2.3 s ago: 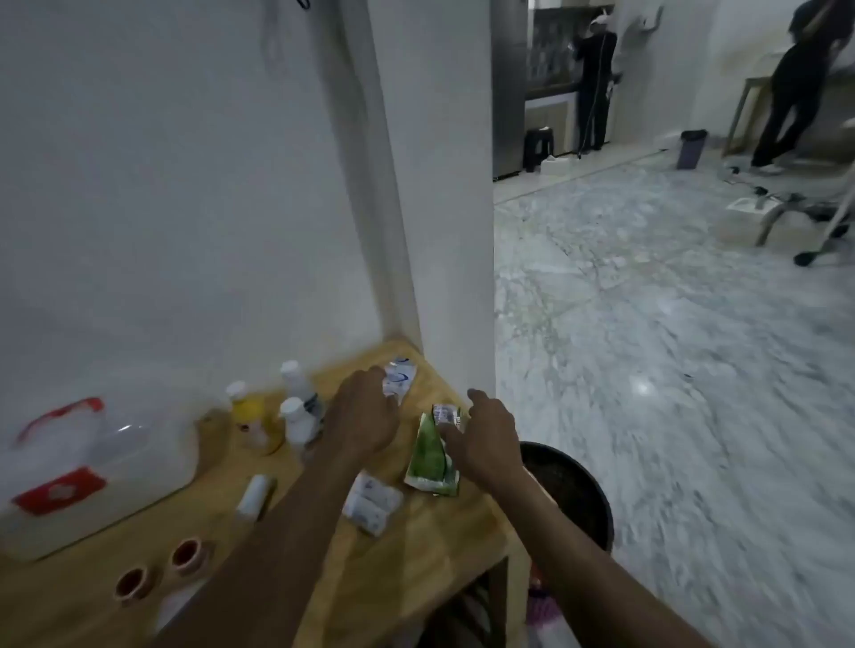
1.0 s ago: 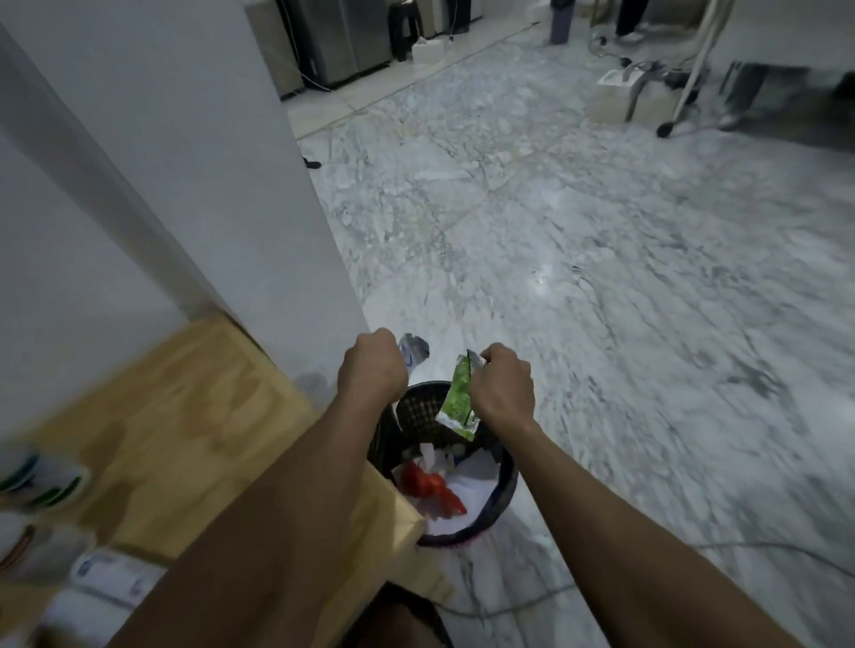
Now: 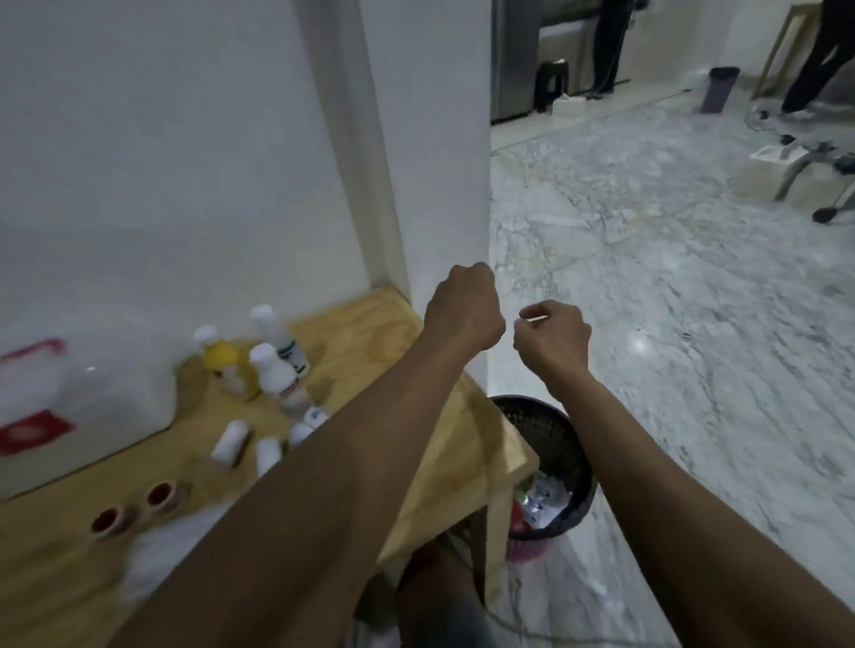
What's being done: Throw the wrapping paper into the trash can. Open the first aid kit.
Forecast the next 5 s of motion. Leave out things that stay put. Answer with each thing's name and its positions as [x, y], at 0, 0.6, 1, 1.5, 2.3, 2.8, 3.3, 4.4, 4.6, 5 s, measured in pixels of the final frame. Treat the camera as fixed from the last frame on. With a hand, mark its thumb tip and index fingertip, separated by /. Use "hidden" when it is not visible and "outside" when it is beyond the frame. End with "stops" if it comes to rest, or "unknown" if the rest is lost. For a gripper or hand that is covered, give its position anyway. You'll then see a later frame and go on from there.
first aid kit with red latch: [70, 412] [70, 412] [70, 412] [46, 432] [22, 481] [50, 465] [43, 472] [7, 487] [11, 471] [50, 447]
left hand: [490, 315]/[483, 299] outside outside outside outside outside outside outside outside outside
right hand: [524, 326]/[520, 315] [61, 373]/[57, 364] [20, 378]/[68, 335] [24, 379]/[69, 339] outside/[53, 389] outside/[44, 493] outside/[38, 490] outside outside outside

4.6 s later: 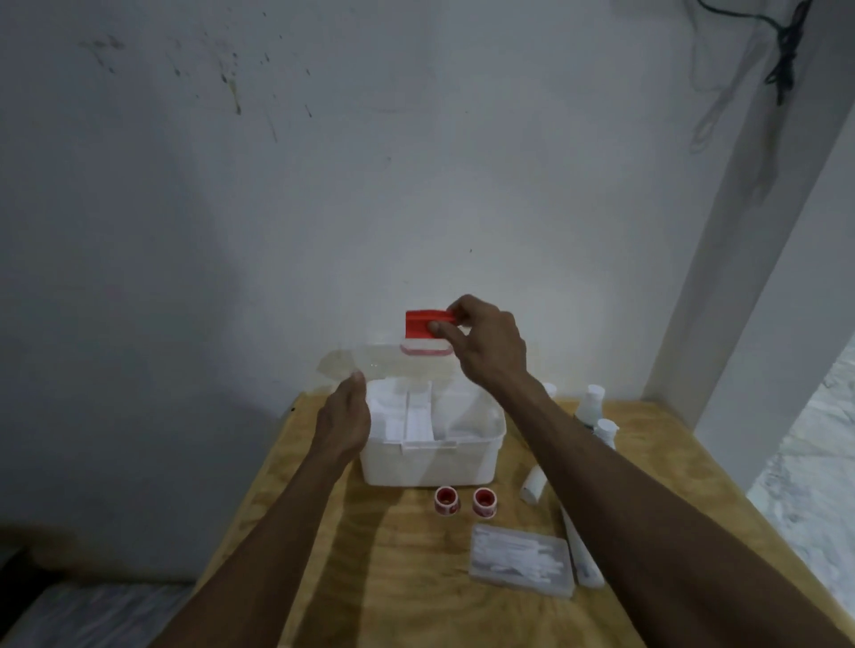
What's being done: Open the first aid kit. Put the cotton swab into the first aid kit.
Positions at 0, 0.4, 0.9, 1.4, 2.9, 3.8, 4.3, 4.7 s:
clear cotton swab box: [521, 560] [521, 560] [521, 560] [521, 560] [496, 478] [452, 423] [450, 431] [454, 435]
left hand: [356, 369]/[361, 381] [380, 388]/[365, 373] [379, 386]/[364, 372] [380, 386]/[365, 371] [392, 387]/[366, 384] [388, 395]/[367, 378] stops
right hand: [433, 320]/[446, 318] [433, 275]/[448, 273] [437, 277]/[450, 268] [451, 285]/[461, 264] [483, 466]/[487, 426] [449, 424]/[459, 407] [459, 425]/[463, 408] [448, 434]/[452, 428]

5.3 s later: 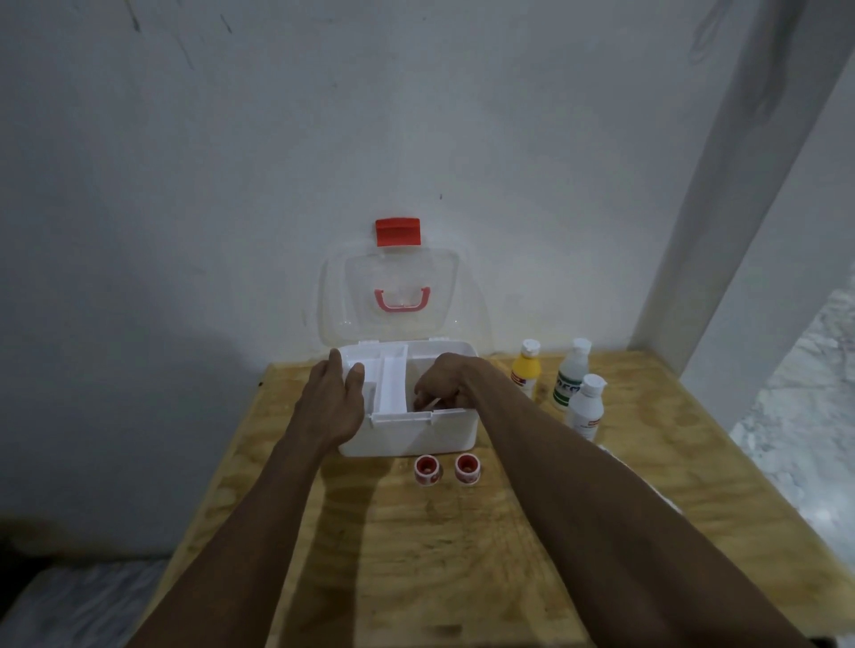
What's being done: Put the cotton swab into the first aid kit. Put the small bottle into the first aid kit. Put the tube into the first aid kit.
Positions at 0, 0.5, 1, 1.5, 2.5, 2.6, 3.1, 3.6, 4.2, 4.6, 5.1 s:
small red and white roll: [426, 469] [426, 469] [428, 467] [424, 473] [352, 361] [356, 367] [354, 373] [351, 372] stops
small red and white roll: [466, 468] [466, 468] [468, 465] [470, 468] [368, 356] stops
left hand: [358, 365]/[335, 347] [356, 364]/[333, 351] [439, 476]/[434, 467] [434, 482]/[432, 473] [352, 362]/[348, 353] [352, 369]/[352, 366] [347, 371]/[349, 369] [346, 369]/[349, 367] [351, 360]/[344, 344] [426, 398]/[420, 377] [536, 448]/[531, 434]
right hand: [417, 405]/[423, 398] [459, 369]/[452, 356] [463, 472]/[464, 462] [464, 474]/[466, 471] [368, 357]/[365, 347] [368, 360]/[362, 350] [383, 362]/[368, 351] [378, 364]/[366, 350] [412, 351]/[390, 331] [522, 388]/[496, 379] [568, 491]/[572, 493]

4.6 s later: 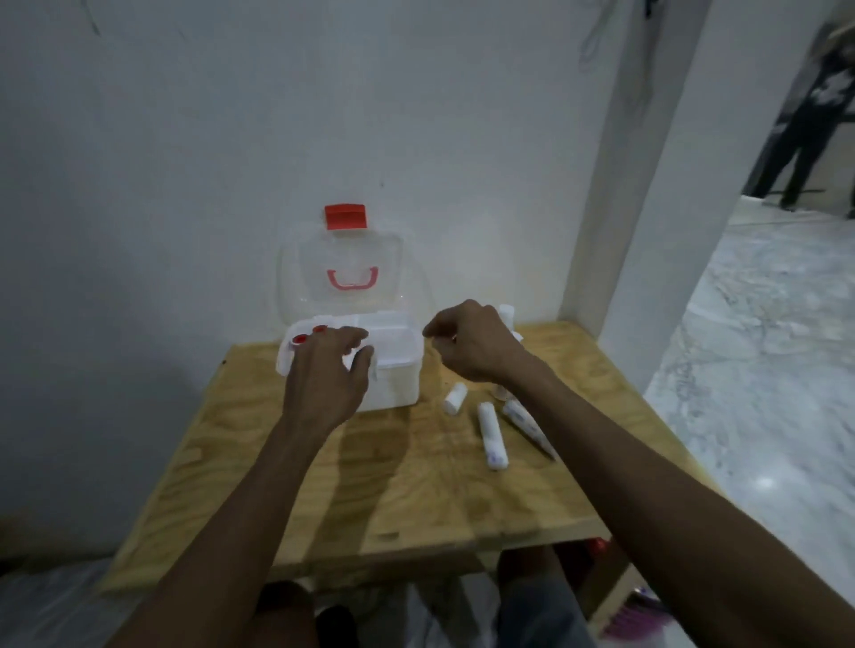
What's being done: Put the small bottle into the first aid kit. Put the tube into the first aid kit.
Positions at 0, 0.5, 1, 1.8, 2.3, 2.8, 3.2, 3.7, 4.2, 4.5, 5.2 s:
short white gauze roll: hidden [465, 389] [458, 386] [306, 338] [311, 347] [311, 352] [311, 355] stops
long white gauze roll: hidden [491, 431] [492, 429] [341, 342] [342, 351] [342, 351] [345, 345] [345, 345] [345, 345] [345, 345] hidden
white tube with blue print: [526, 430] [526, 430] [526, 430] [526, 430] [526, 430] [526, 430] [526, 430] [526, 430] [525, 437] [506, 415] [370, 320]
white tube with blue print: [555, 423] [555, 423] [555, 423] [555, 423] [555, 423] [555, 423] [555, 423] [555, 423] [530, 425] [513, 401] [394, 328]
left hand: [367, 350]/[363, 333] [467, 394]/[464, 385] [457, 389]/[448, 366] [311, 334]/[294, 324] [309, 348]/[296, 341] [306, 358]/[303, 347] [322, 332]/[307, 317] [498, 410]/[481, 392] [522, 414]/[510, 414] [499, 402]/[503, 390] [366, 325]/[362, 307]
right hand: [447, 338]/[428, 334] [491, 425]/[496, 429] [491, 410]/[500, 411] [338, 333]/[351, 325] [339, 339]/[347, 332] [341, 339]/[349, 333] [356, 325]/[358, 317] [550, 402]/[548, 391] [540, 421]/[540, 424] [520, 405]/[517, 354] [395, 319]/[393, 303]

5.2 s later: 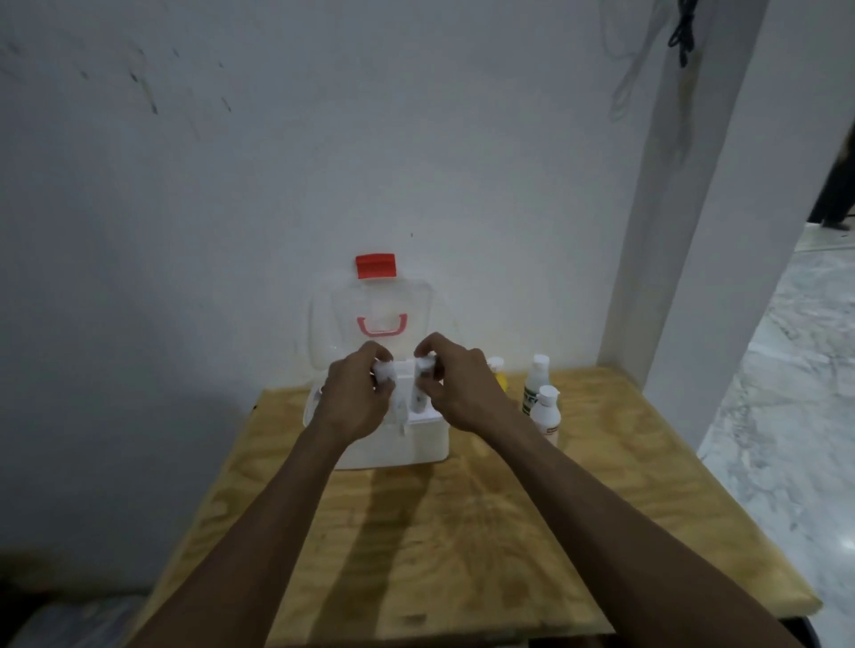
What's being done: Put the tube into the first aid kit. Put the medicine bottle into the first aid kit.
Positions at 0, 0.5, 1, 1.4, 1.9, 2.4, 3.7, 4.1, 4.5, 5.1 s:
white tube with blue print: [395, 377] [393, 410] [393, 412] [391, 410] hidden hidden hidden hidden hidden hidden
white tube with blue print: [421, 382] [409, 410] stops
yellow medicine bottle: [498, 377] [498, 377] [498, 377] [498, 377] [498, 377] [498, 377] [431, 339] [402, 381] [406, 392] [400, 394]
white medicine bottle: [545, 414] [545, 414] [545, 414] [545, 414] [545, 414] [545, 414] [490, 347] [435, 373] [431, 395] [433, 402]
left hand: [391, 379]/[388, 360] [388, 401]/[397, 393] [379, 406]/[393, 392] [380, 404]/[395, 388] [382, 405]/[392, 386] [444, 375]/[444, 348] [420, 315]/[422, 298] [400, 354]/[401, 338] [403, 378]/[407, 357] [393, 373]/[396, 357]
right hand: [422, 374]/[419, 357] [413, 412]/[401, 392] [424, 419]/[406, 377] [425, 415]/[406, 374] [426, 409]/[412, 371] [511, 364]/[494, 341] [489, 323]/[495, 311] [426, 347]/[433, 339] [422, 389]/[427, 377] [422, 396]/[427, 381]

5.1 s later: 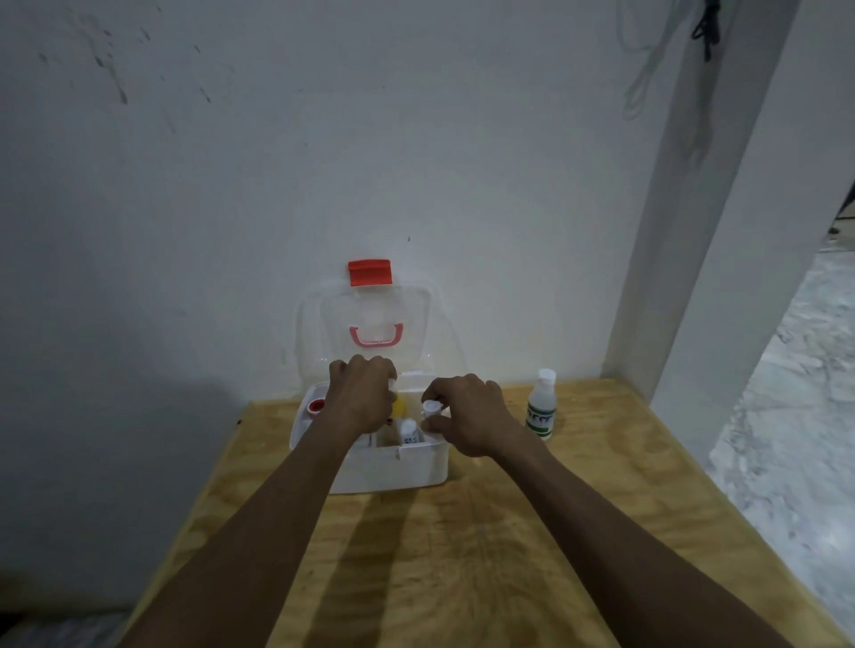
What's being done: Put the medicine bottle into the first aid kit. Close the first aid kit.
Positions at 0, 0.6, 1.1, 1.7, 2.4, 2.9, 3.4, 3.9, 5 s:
white bottle with green label: [541, 404] [541, 404] [541, 404] [543, 410] [410, 372] [410, 398] [411, 407] stops
left hand: [389, 389]/[392, 371] [391, 400]/[393, 384] [387, 385]/[389, 368] [364, 402]/[344, 382] [355, 406]/[340, 392] [352, 407]/[340, 389] [353, 406]/[339, 390] [346, 373]/[318, 354] [296, 363]/[300, 374]
right hand: [421, 416]/[425, 398] [420, 419]/[425, 398] [446, 393]/[445, 371] [547, 393]/[541, 369] [404, 353]/[412, 335] [398, 398]/[405, 378] [419, 381]/[412, 357] [427, 317]/[441, 280] [422, 354]/[443, 343]

